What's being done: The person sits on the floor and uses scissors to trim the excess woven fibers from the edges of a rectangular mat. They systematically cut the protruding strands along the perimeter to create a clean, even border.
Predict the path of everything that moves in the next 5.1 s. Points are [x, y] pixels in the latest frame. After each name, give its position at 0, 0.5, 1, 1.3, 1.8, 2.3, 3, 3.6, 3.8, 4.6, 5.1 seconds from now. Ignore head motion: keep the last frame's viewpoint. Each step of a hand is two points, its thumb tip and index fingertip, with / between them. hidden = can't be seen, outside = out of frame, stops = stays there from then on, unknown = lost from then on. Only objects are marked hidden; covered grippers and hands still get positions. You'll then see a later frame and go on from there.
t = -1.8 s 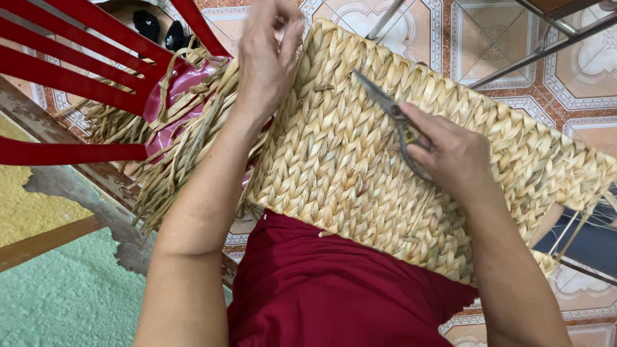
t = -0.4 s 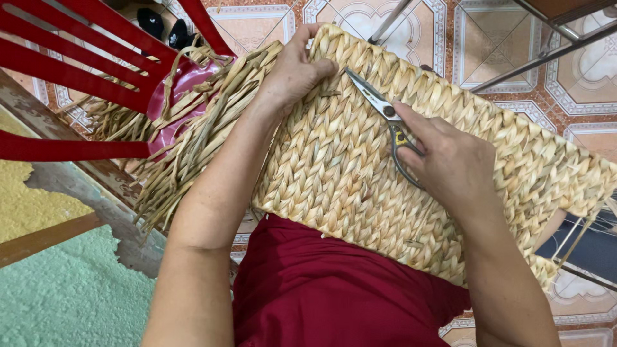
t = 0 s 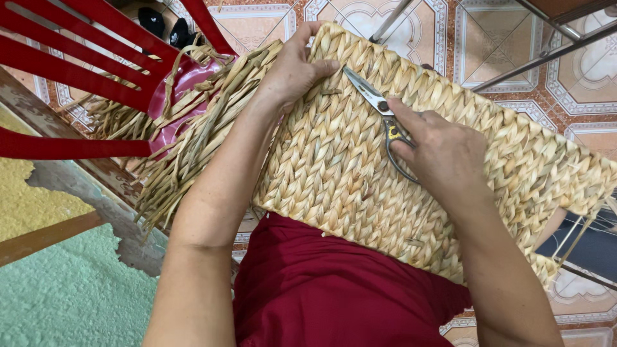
rectangular woven straw mat: [415, 162] [411, 159] [398, 163] [412, 162] [412, 162] [431, 165] [423, 161] [412, 164] [412, 163] [416, 164] [410, 158]
metal scissors: [384, 107] [405, 115] [423, 129] [431, 139] [431, 151] [387, 158] [390, 153] [355, 161] [353, 161] [346, 159] [398, 158]
left hand: [336, 63]/[327, 31] [340, 66]/[324, 36] [331, 98]/[325, 85] [284, 88]/[283, 74] [344, 135]/[325, 127] [342, 132]/[332, 127] [320, 137]/[314, 122] [311, 138]/[308, 133] [312, 134]/[308, 130] [312, 122]/[303, 120] [320, 169]/[305, 150]
right hand: [391, 149]/[393, 105] [408, 149]/[409, 115] [424, 164]/[432, 125] [430, 170]/[440, 130] [428, 184]/[436, 146] [402, 193]/[390, 151] [393, 190]/[395, 148] [371, 196]/[358, 154] [369, 198]/[356, 155] [356, 195]/[347, 156] [398, 199]/[404, 150]

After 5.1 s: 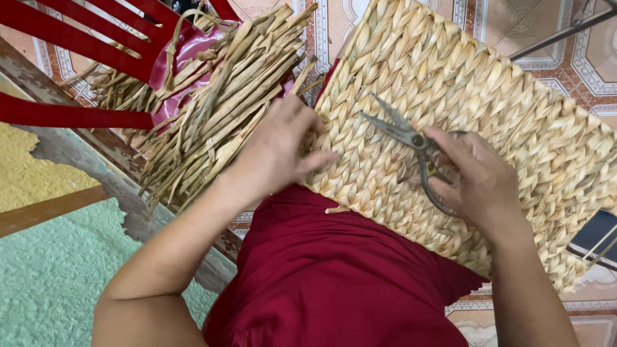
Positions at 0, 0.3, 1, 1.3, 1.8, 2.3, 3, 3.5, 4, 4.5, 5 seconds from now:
rectangular woven straw mat: [455, 143] [455, 141] [455, 142] [455, 143] [459, 142] [464, 145] [460, 147] [471, 155] [476, 163] stops
metal scissors: [417, 141] [401, 164] [385, 180] [370, 180] [443, 171] [441, 162] [425, 169] [498, 181] [460, 196] [445, 196] [435, 194]
left hand: [332, 151]/[316, 130] [322, 140]/[313, 132] [326, 144]/[323, 139] [329, 144]/[327, 133] [335, 131]/[307, 96] [365, 131]/[355, 132] [339, 85]/[345, 85] [386, 168]/[402, 128] [395, 157]/[409, 148] [390, 144]/[402, 139] [407, 155]/[407, 146]
right hand: [414, 184]/[425, 132] [417, 203]/[404, 161] [412, 213]/[387, 172] [383, 210]/[368, 172] [436, 211]/[444, 167] [446, 199]/[449, 159] [435, 202]/[435, 168] [473, 204]/[508, 172] [451, 231]/[470, 192] [448, 230]/[455, 192] [438, 231]/[445, 192]

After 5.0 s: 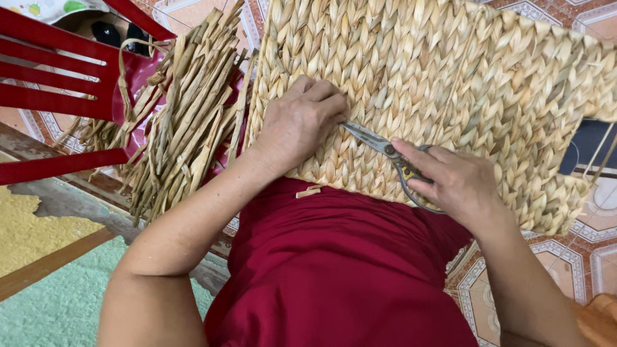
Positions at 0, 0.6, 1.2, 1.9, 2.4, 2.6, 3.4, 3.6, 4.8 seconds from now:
rectangular woven straw mat: [415, 102] [413, 104] [417, 105] [413, 106] [420, 99] [423, 97] [467, 65] [419, 76] [423, 97]
metal scissors: [389, 149] [444, 138] [440, 145] [415, 152] [529, 163] outside outside outside [486, 161]
left hand: [344, 120]/[341, 111] [367, 145]/[350, 131] [352, 124]/[348, 133] [357, 125]/[350, 122] [268, 29]/outside [271, 44]/[274, 42] outside outside/[279, 2] [432, 114]/[434, 104]
right hand: [407, 185]/[395, 145] [440, 173]/[451, 133] [437, 175]/[446, 138] [423, 186]/[418, 145] [508, 162]/[534, 131] [588, 173]/outside outside outside [479, 183]/[466, 156]

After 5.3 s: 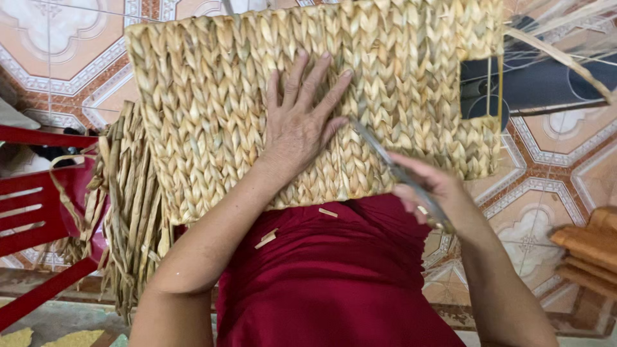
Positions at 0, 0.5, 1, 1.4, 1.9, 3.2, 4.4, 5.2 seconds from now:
rectangular woven straw mat: [323, 108] [327, 100] [333, 82] [360, 46] [345, 61] [375, 57] [377, 61] [384, 55]
metal scissors: [397, 171] [502, 130] [531, 93] [547, 60] [597, 96] outside stops
left hand: [350, 121]/[346, 78] [256, 77]/[233, 35] [166, 71]/[175, 69] [203, 32]/[213, 34] [206, 44]/[212, 44] [238, 52]/[247, 51] [249, 59]/[260, 56] [252, 51]/[259, 63]
right hand: [395, 190]/[390, 159] [498, 148]/[511, 122] [533, 99]/[523, 112] [541, 68]/[531, 81] outside outside [264, 56]/[280, 7] [323, 12]/outside

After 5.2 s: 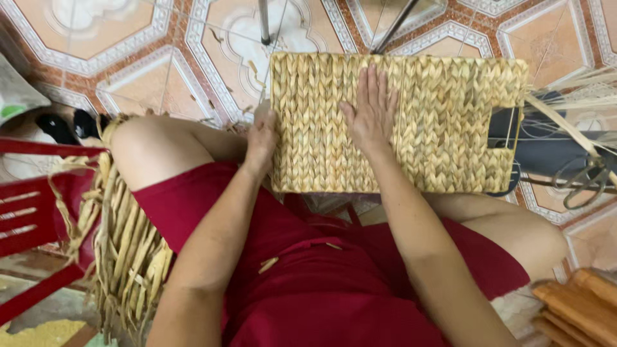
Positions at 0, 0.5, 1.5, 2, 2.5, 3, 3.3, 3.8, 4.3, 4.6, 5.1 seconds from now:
rectangular woven straw mat: [393, 123] [352, 117] [341, 138] [338, 130] [344, 133] [332, 124] [341, 118] [340, 124] [324, 122] [284, 120] [279, 126]
left hand: [272, 111]/[277, 118] [228, 98]/[235, 100] [382, 214]/[379, 161] [372, 215]/[367, 163] [325, 153]/[318, 119] [207, 101]/[213, 113] [206, 98]/[215, 109] [203, 99]/[211, 110] [177, 69]/[180, 77] [119, 66]/[128, 73] [138, 78]/[143, 82]
right hand: [342, 93]/[373, 60] [463, 117]/[493, 96] [440, 122]/[509, 83] [411, 101]/[450, 61] [437, 120]/[468, 91] [342, 163]/[357, 126] [350, 173]/[383, 130] [400, 172]/[444, 133] [361, 167]/[387, 135] [337, 182]/[356, 144] [477, 73]/[538, 43]

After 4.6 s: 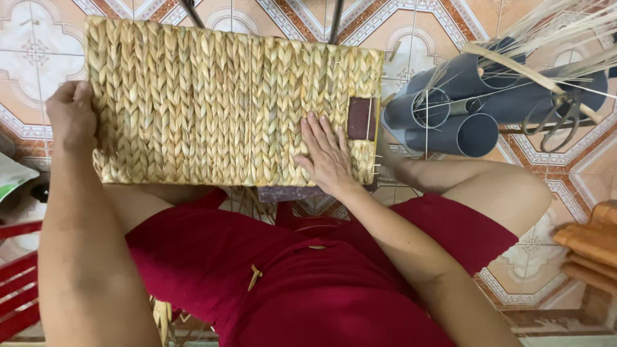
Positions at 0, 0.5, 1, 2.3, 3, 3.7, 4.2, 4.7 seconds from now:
rectangular woven straw mat: [236, 108] [242, 119] [242, 106] [257, 108] [257, 95] [310, 54] [347, 43] [360, 24]
left hand: [84, 84]/[95, 89] [103, 92]/[109, 95] [103, 88]/[110, 85] [126, 84]/[117, 81] [116, 67]/[119, 72] [59, 67]/[111, 87] [151, 58]/[177, 56] [161, 70]/[184, 57]
right hand: [293, 156]/[304, 118] [387, 27]/outside [344, 79]/[381, 35] [283, 91]/[300, 37] [396, 85]/[386, 86] [577, 18]/outside [578, 30]/outside outside

